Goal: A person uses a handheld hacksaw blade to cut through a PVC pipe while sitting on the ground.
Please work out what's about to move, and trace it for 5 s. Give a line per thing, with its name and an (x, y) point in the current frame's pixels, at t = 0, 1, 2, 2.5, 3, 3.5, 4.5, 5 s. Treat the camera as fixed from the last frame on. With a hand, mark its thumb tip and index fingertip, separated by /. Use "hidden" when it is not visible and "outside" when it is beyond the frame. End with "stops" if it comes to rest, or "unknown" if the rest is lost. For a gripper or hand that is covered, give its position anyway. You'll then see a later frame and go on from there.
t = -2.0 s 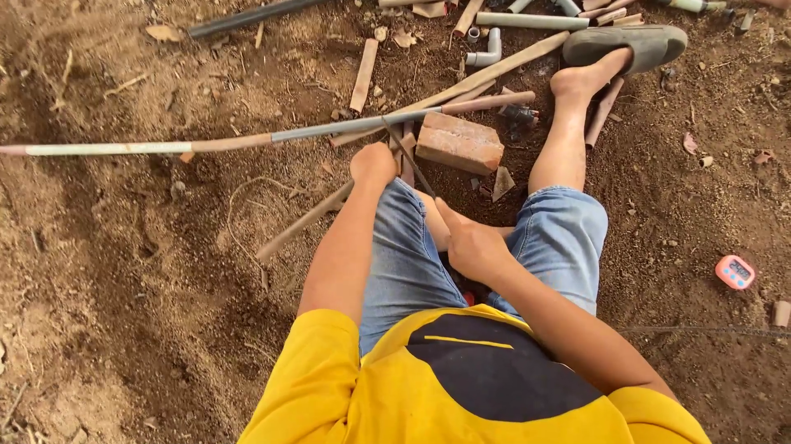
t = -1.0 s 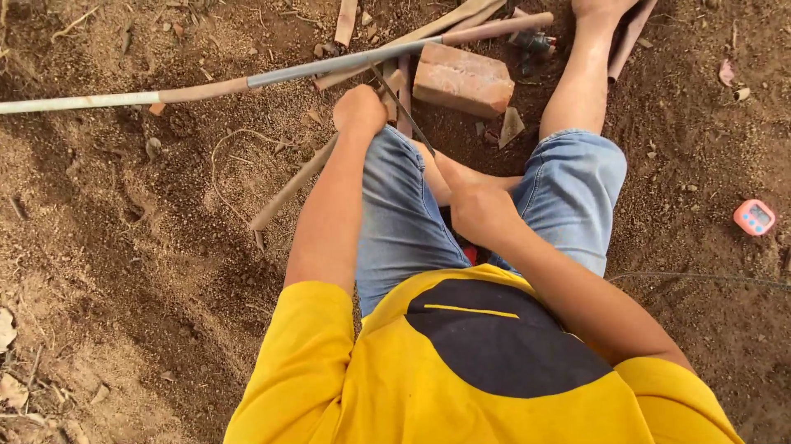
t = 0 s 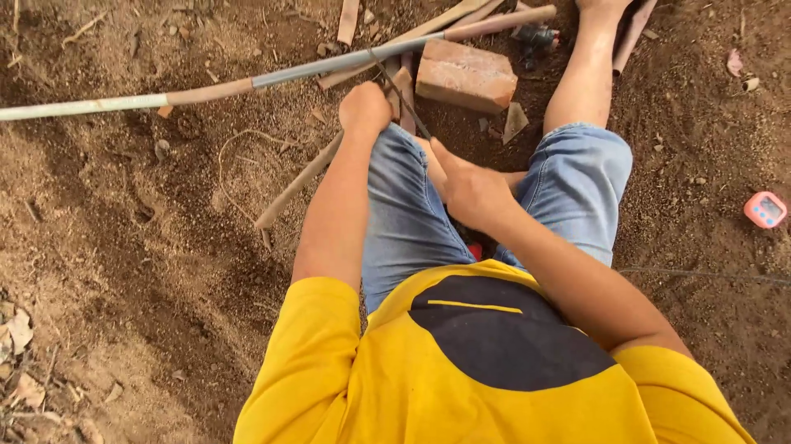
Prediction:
hacksaw blade: (402, 99) (402, 105) (399, 105) (409, 124) (400, 102) (402, 99) (403, 108) (407, 111)
brown PVC pipe: (334, 147) (326, 154) (325, 151) (322, 159) (324, 153) (334, 157) (319, 156) (317, 149)
left hand: (381, 103)/(378, 108) (381, 116)/(381, 121) (380, 115)/(379, 120) (375, 117)/(373, 123) (380, 115)/(378, 120) (387, 117)/(384, 120) (382, 119)/(380, 125) (381, 110)/(376, 121)
right hand: (442, 184)/(439, 140) (443, 179)/(431, 139) (443, 176)/(431, 136) (459, 204)/(444, 161) (443, 176)/(430, 136) (451, 175)/(440, 133) (449, 181)/(439, 142) (454, 190)/(442, 149)

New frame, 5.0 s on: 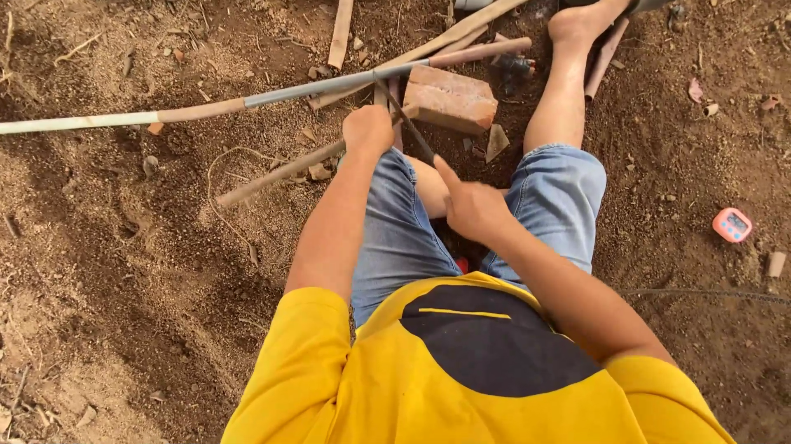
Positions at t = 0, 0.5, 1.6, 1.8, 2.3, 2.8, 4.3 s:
right hand: (450, 199)/(440, 160) (456, 201)/(447, 159) (457, 203)/(448, 160) (447, 187)/(438, 150) (446, 183)/(435, 146) (446, 186)/(436, 149) (456, 198)/(447, 156)

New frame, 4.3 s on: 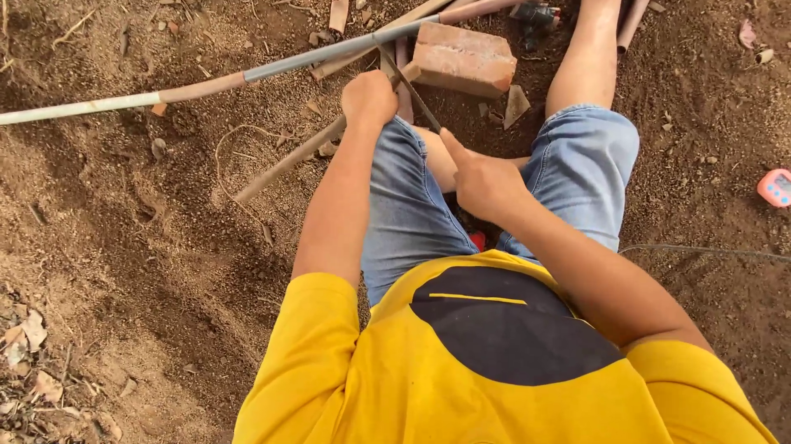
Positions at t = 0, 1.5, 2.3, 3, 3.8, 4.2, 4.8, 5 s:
hacksaw blade: (412, 91) (410, 97) (414, 106) (409, 108) (411, 109) (401, 90) (406, 93) (408, 92)
right hand: (461, 177)/(449, 132) (460, 177)/(447, 134) (457, 184)/(443, 140) (463, 185)/(445, 144) (456, 185)/(444, 141) (449, 166)/(436, 124) (449, 170)/(439, 131) (450, 174)/(440, 132)

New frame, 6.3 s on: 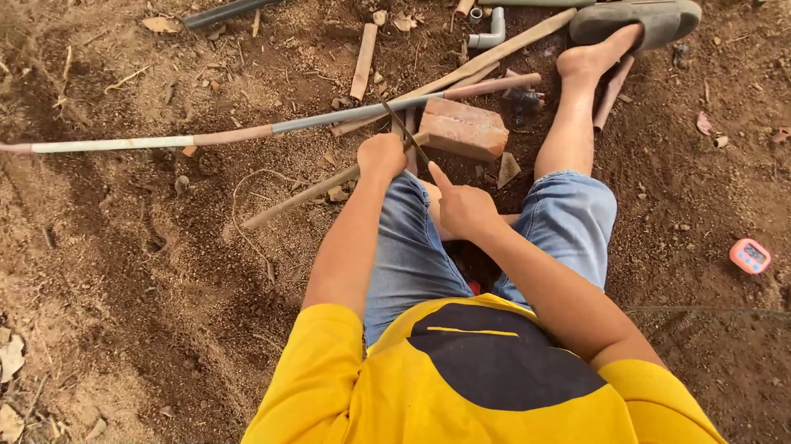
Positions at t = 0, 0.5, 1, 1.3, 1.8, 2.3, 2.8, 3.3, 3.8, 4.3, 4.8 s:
hacksaw blade: (408, 134) (412, 133) (416, 124) (414, 125) (428, 159) (412, 127) (407, 130) (423, 157) (406, 131) (401, 128) (423, 152)
brown PVC pipe: (336, 181) (339, 174) (351, 166) (357, 166) (344, 170) (336, 168) (343, 175) (336, 180) stops
left hand: (396, 151)/(392, 154) (398, 146)/(393, 149) (410, 142)/(401, 140) (409, 131)/(398, 135) (392, 126)/(387, 133) (393, 136)/(393, 139) (393, 140)/(392, 137) (387, 141)/(387, 146) (398, 146)/(391, 148) (394, 147)/(389, 149) (390, 143)/(388, 146)
right hand: (444, 198)/(435, 162) (452, 203)/(442, 168) (447, 167)/(441, 158) (441, 161)/(434, 148) (471, 211)/(460, 210) (447, 169)/(438, 158) (441, 166)/(435, 158) (461, 196)/(452, 188) (437, 162)/(431, 155) (430, 160)/(424, 154) (464, 192)/(456, 185)

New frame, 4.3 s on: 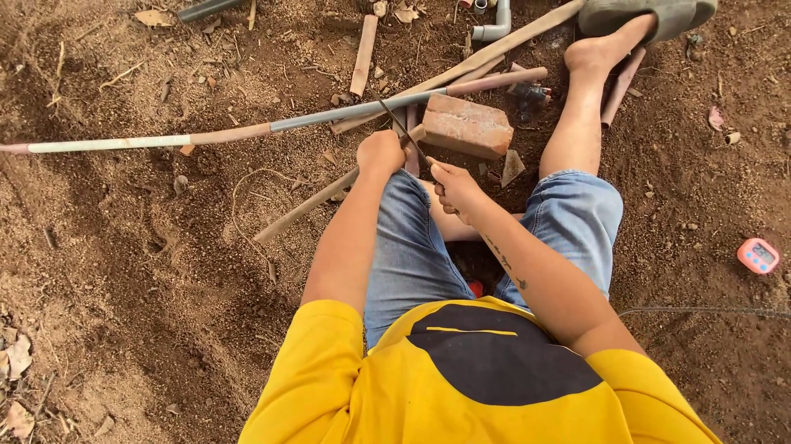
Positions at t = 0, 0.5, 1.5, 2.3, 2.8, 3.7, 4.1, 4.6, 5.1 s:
hacksaw blade: (405, 133) (428, 158) (411, 130) (414, 138) (408, 131) (405, 125) (408, 126) (421, 149) (402, 125)
right hand: (435, 166)/(428, 159) (468, 199)/(460, 191) (438, 166)/(432, 159) (449, 177)/(442, 171) (440, 170)/(432, 162) (433, 156)/(428, 148) (434, 160)/(429, 151) (457, 194)/(451, 185) (433, 157)/(429, 148)

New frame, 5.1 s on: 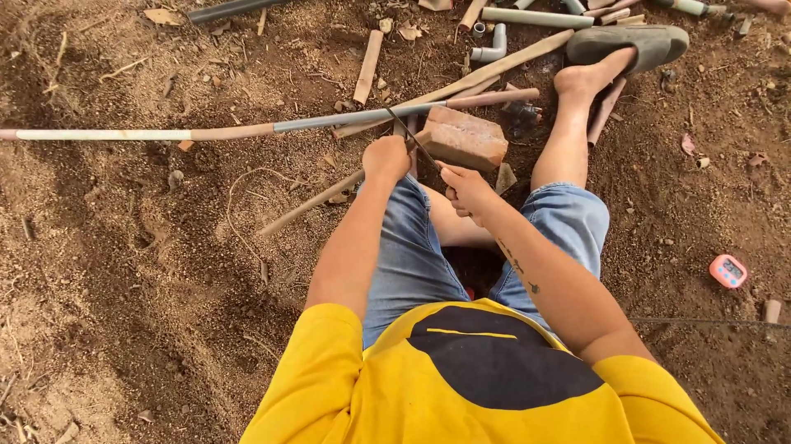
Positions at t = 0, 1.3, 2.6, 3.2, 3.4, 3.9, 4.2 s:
hacksaw blade: (414, 138) (408, 135) (415, 165) (410, 143) (409, 143) (427, 163) (416, 144)
right hand: (443, 170)/(438, 162) (435, 167)/(429, 160) (446, 196)/(437, 187) (441, 177)/(434, 170) (437, 172)/(431, 166) (462, 204)/(455, 195) (447, 181)/(439, 173)

